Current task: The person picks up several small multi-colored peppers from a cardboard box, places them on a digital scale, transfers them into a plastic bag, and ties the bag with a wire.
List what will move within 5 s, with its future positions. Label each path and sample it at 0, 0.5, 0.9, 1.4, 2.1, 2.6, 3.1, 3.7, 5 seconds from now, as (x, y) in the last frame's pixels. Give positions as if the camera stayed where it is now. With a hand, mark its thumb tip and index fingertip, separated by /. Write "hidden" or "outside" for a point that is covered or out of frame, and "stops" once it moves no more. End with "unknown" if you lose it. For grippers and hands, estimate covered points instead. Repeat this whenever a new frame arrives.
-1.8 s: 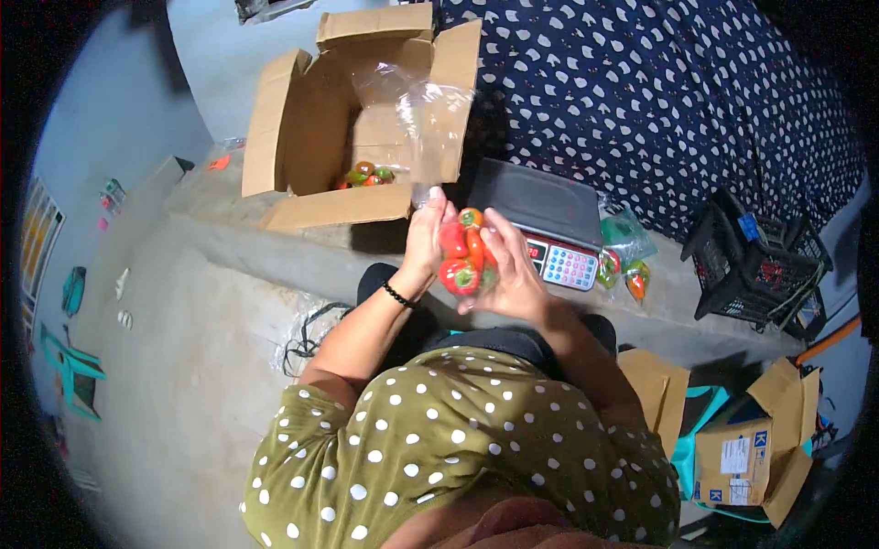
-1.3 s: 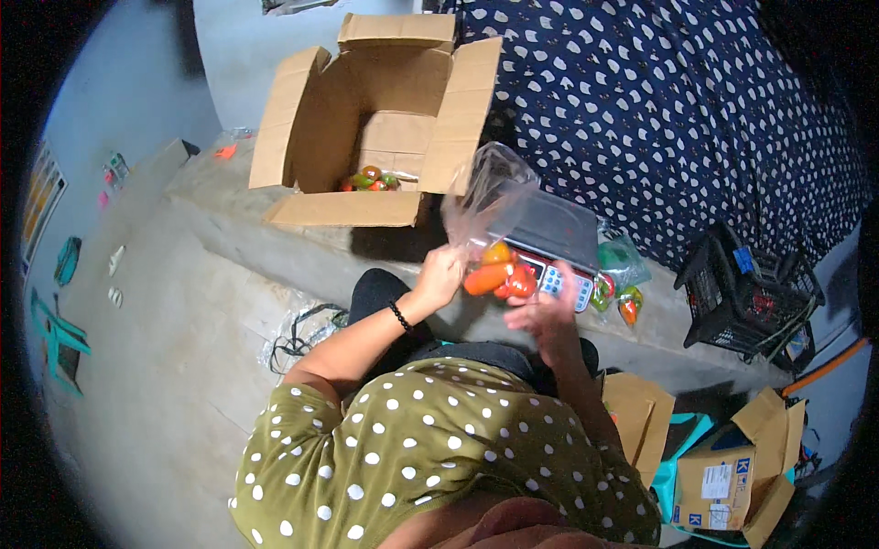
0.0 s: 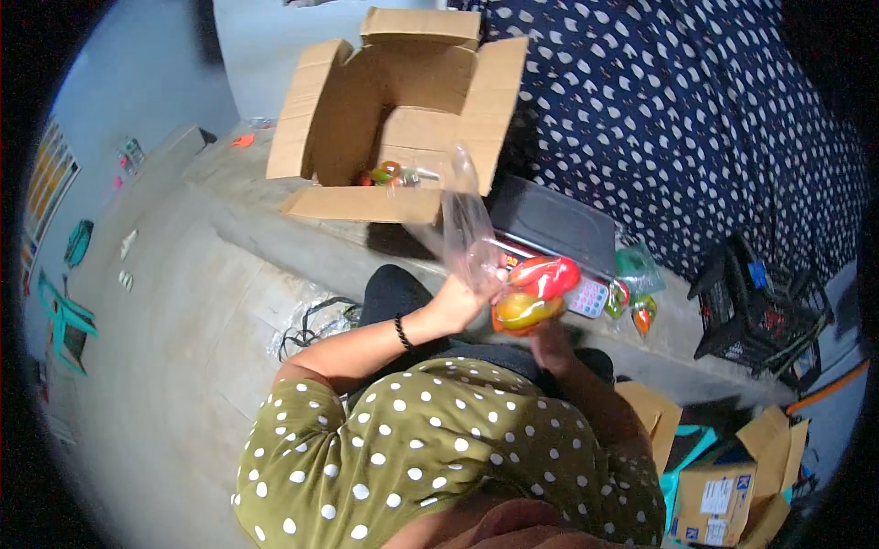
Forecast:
clear bag of red and yellow peppers: (532, 292) (514, 263) (512, 286) (499, 300) (502, 277) (525, 280) (520, 281) (506, 298) (504, 303)
left hand: (502, 276)/(499, 269) (486, 276)/(491, 288) (490, 288)/(490, 294) (493, 271)/(503, 264) (485, 257)/(486, 265) (502, 268)/(498, 275) (491, 271)/(494, 278) (511, 247)/(514, 259) (526, 282)/(523, 267)
right hand: (525, 332)/(510, 296) (520, 305)/(521, 285) (513, 313)/(513, 274) (502, 318)/(517, 287) (512, 320)/(508, 305) (535, 279)/(518, 279) (523, 301)/(524, 280) (512, 302)/(495, 317) (563, 238)/(569, 242)

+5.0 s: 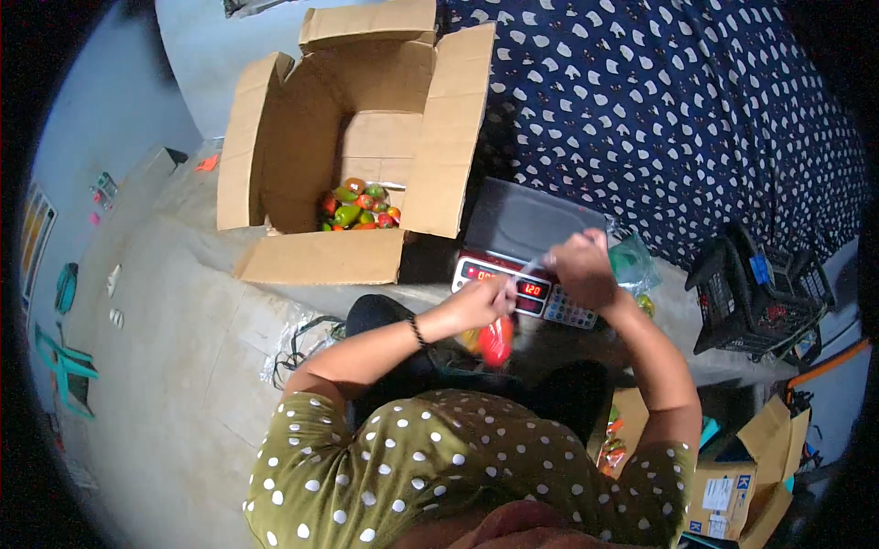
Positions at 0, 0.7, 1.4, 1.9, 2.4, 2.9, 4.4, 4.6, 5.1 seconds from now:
clear bag of red and yellow peppers: (490, 338) (514, 387) (541, 260) (470, 382) (522, 266) (540, 347) (531, 321) (532, 283) (590, 269)
left hand: (513, 313)/(509, 294) (554, 391)/(592, 382) (537, 283)/(544, 252) (516, 320)/(516, 359) (536, 335)/(529, 320) (554, 324)/(577, 275) (538, 299)/(529, 300) (540, 263)/(534, 264) (576, 229)/(577, 234)
right hand: (552, 261)/(558, 264) (593, 299)/(578, 297) (574, 235)/(560, 271) (537, 331)/(527, 319) (572, 210)/(581, 218) (591, 261)/(596, 262) (559, 237)/(568, 243) (560, 232)/(564, 242) (559, 276)/(543, 272)

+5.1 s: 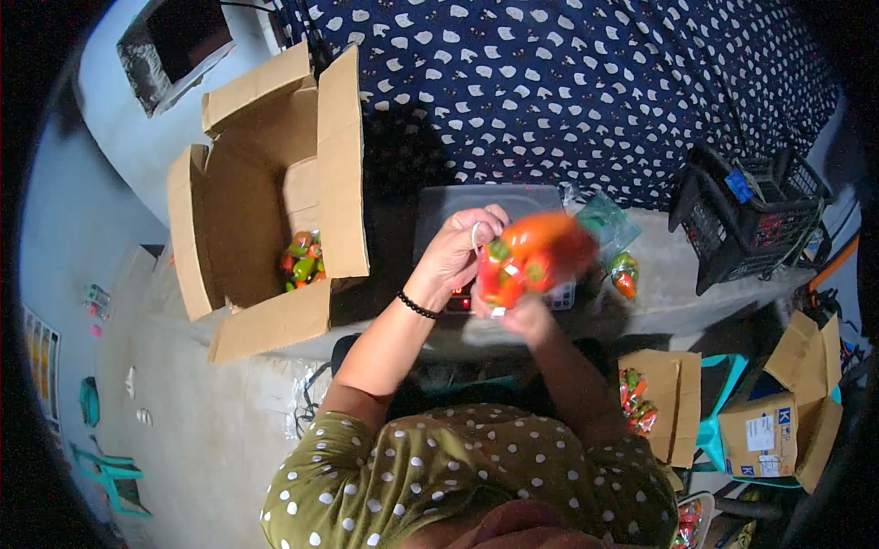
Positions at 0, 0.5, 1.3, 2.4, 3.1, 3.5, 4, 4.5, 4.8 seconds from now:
clear bag of red and yellow peppers: (529, 257) (475, 256) (484, 206) (462, 240) (462, 239) (465, 239) stops
left hand: (491, 223)/(498, 226) (457, 220)/(455, 227) (457, 212)/(464, 212) (458, 227)/(463, 226) (459, 231)/(461, 231) (468, 225)/(471, 227) (466, 229)/(469, 232) (465, 229)/(466, 231) (470, 229)/(473, 236)
right hand: (504, 271)/(487, 272) (482, 210)/(490, 219) (468, 242)/(458, 247) (463, 237)/(465, 229) (467, 234)/(473, 230) (474, 226)/(477, 221) stops

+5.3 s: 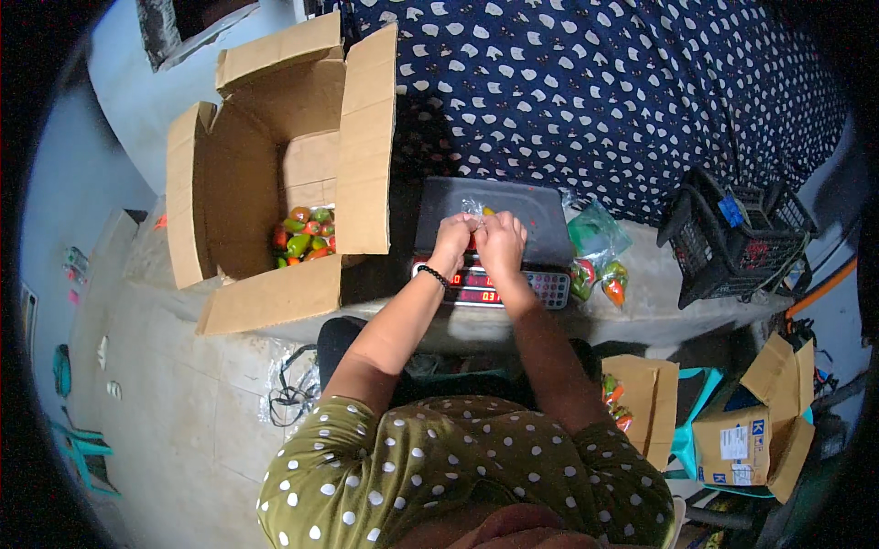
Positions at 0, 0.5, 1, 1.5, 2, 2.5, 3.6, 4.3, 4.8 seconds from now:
clear bag of red and yellow peppers: (477, 232) (479, 232) (481, 233) (485, 231) (480, 235) (488, 287) (440, 415) (291, 207) (328, 204)
left hand: (478, 223)/(483, 224) (470, 220)/(472, 226) (479, 221)/(479, 227) (478, 221)/(481, 228) (478, 221)/(483, 228) (471, 254)/(481, 259) (450, 383)/(452, 385) (262, 161)/(268, 182) (319, 239)/(314, 233)
right hand: (487, 227)/(488, 222) (487, 223)/(491, 223) (493, 223)/(496, 218) (498, 228)/(500, 226) (485, 229)/(488, 224) (481, 230)/(478, 233) (440, 342)/(452, 348) (253, 3)/(249, 17) (512, 274)/(509, 248)

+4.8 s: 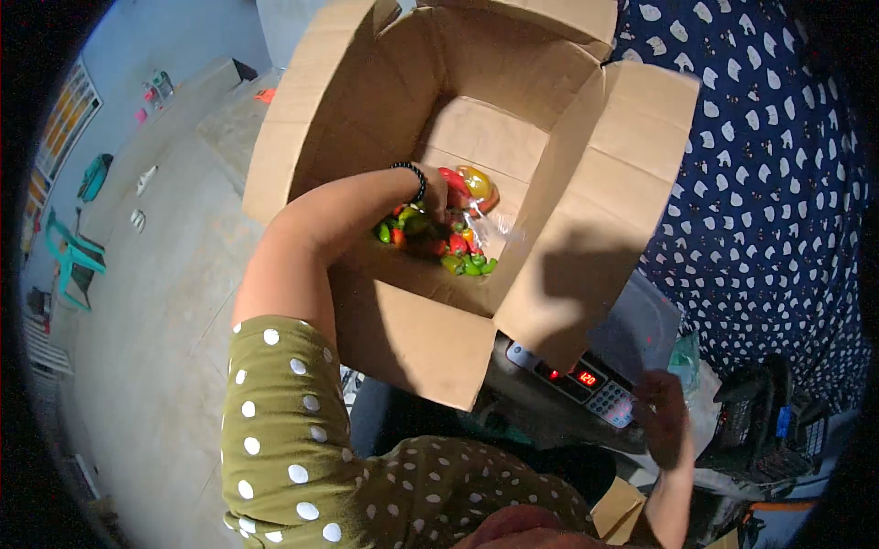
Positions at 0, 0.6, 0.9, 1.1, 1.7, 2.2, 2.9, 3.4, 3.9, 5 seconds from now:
clear bag of red and yellow peppers: (467, 191) (486, 238) stops
green and orange-red pepper pair: hidden (436, 190) (777, 295) (693, 295) (634, 320) (629, 321) (631, 330) stops
orange and yellow-green pepper pair: hidden hidden hidden hidden hidden hidden (795, 277) (666, 330) (652, 328) (652, 328)
left hand: (440, 225)/(435, 213) (466, 214)/(470, 210) (748, 357)/(776, 307) (523, 198)/(526, 217) (422, 248)/(421, 201) (411, 238)/(428, 215) (771, 344)/(798, 262) (445, 168)/(444, 175) (452, 271)/(451, 253) (676, 213)/(701, 163)
right hand: (627, 415)/(639, 388) (585, 396)/(604, 360) (714, 334)/(761, 278) (687, 307)/(720, 278) (631, 325)/(634, 309) (617, 326)/(628, 312) (796, 338)/(806, 280) (659, 334)/(671, 319) (660, 330)/(668, 323) (732, 403)/(715, 310)

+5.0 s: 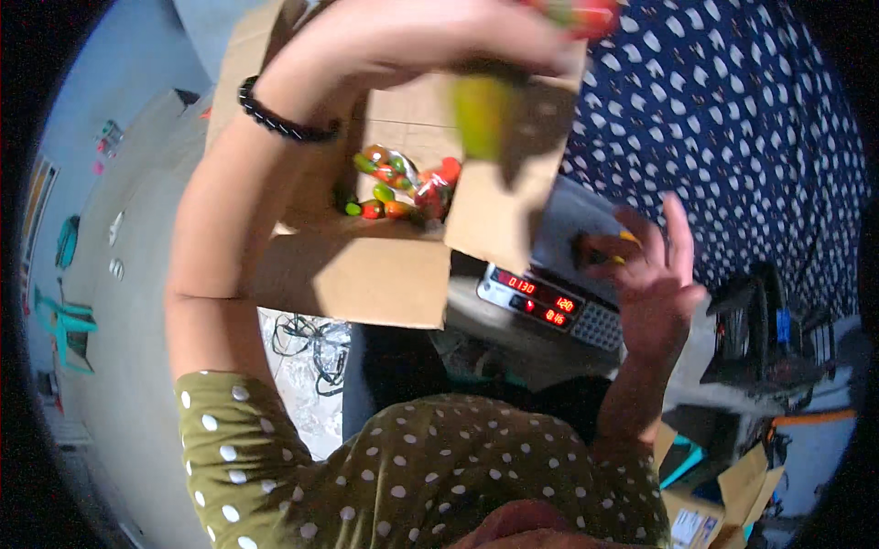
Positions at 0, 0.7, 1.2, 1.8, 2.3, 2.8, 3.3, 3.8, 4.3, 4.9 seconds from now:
handful of red and green peppers: (529, 62) (581, 231) (572, 248) stops
empty clear plastic bag: hidden hidden hidden hidden hidden hidden hidden (654, 292) (663, 301) (725, 306)
left hand: (564, 89)/(591, 47) (591, 235)/(592, 218) (573, 265)/(571, 221) (391, 385)/(390, 358) (393, 379)/(393, 352) (393, 379)/(393, 353) (394, 379)/(394, 352) (395, 380)/(394, 354) (397, 378)/(396, 352) (439, 365)/(443, 335)
right hand: (705, 287)/(667, 201) (613, 276)/(626, 260) (620, 278)/(625, 277) (647, 289)/(649, 291) (646, 301)/(649, 303) (649, 301)/(651, 304) (647, 308)/(649, 313) (651, 303)/(653, 308) (668, 295)/(666, 301) (770, 278)/(769, 273)

